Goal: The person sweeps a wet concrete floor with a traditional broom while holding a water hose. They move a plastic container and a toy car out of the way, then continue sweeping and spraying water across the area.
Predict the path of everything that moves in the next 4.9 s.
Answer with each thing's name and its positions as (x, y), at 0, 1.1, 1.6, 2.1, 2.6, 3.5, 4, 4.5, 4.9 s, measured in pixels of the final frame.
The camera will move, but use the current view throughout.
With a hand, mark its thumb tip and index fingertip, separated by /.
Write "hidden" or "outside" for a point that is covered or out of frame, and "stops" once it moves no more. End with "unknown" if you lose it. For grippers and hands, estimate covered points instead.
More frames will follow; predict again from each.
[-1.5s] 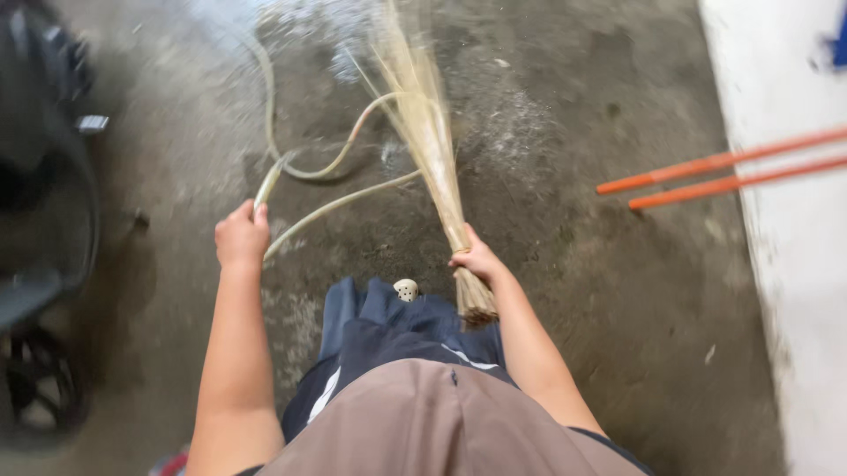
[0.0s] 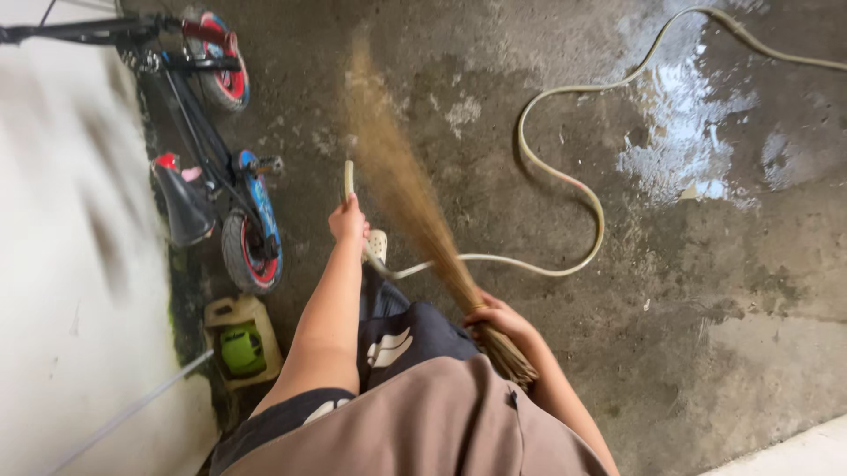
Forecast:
straw stick broom: (421, 218) (406, 137) (609, 101) (564, 57) outside outside outside outside (424, 3)
pale water hose: (349, 182) (388, 63) (400, 48) outside outside outside outside outside outside
left hand: (353, 194)/(360, 207) (390, 80)/(394, 89) (405, 63)/(409, 76) (318, 13)/(327, 22) outside outside outside outside outside
right hand: (472, 317)/(466, 290) (458, 191)/(451, 182) (602, 137)/(597, 143) (586, 103)/(570, 116) (469, 36)/(461, 44) outside (335, 5)/(337, 20) (326, 1)/(324, 13) (420, 37)/(422, 49)

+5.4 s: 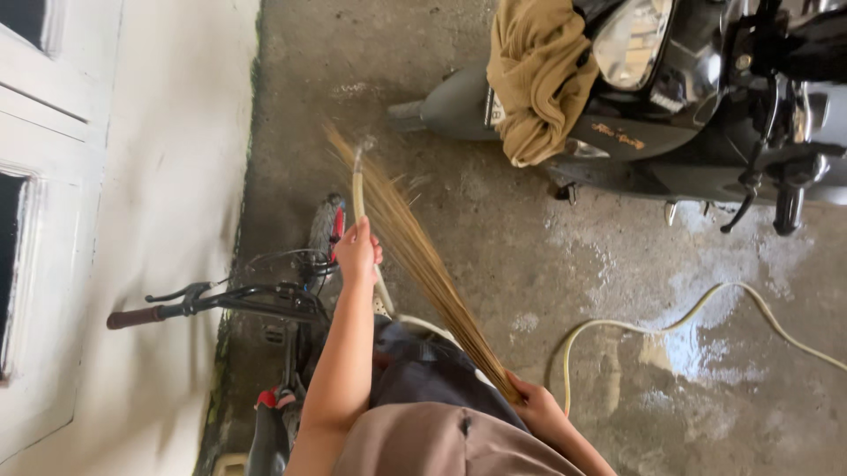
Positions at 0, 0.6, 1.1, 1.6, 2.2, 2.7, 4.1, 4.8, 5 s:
straw stick broom: (426, 275) (376, 93) (380, 147) (358, 163) (540, 323) (489, 287) (628, 363) (683, 328) (726, 356)
pale water hose: (359, 202) (312, 172) (302, 195) (288, 221) (446, 237) (457, 268) (592, 264) (642, 269) (648, 275)
left hand: (365, 219)/(372, 222) (322, 187)/(327, 187) (311, 214)/(318, 217) (298, 238)/(305, 242) (440, 250)/(432, 253) (453, 285)/(439, 286) (581, 274)/(574, 267) (635, 279)/(626, 270) (643, 286)/(633, 279)
right hand: (504, 402)/(506, 370) (395, 169)/(396, 150) (370, 199)/(368, 207) (370, 210)/(362, 222) (535, 364)/(521, 368) (500, 343)/(495, 344) (597, 389)/(590, 387) (668, 371)/(664, 374) (712, 379)/(705, 375)

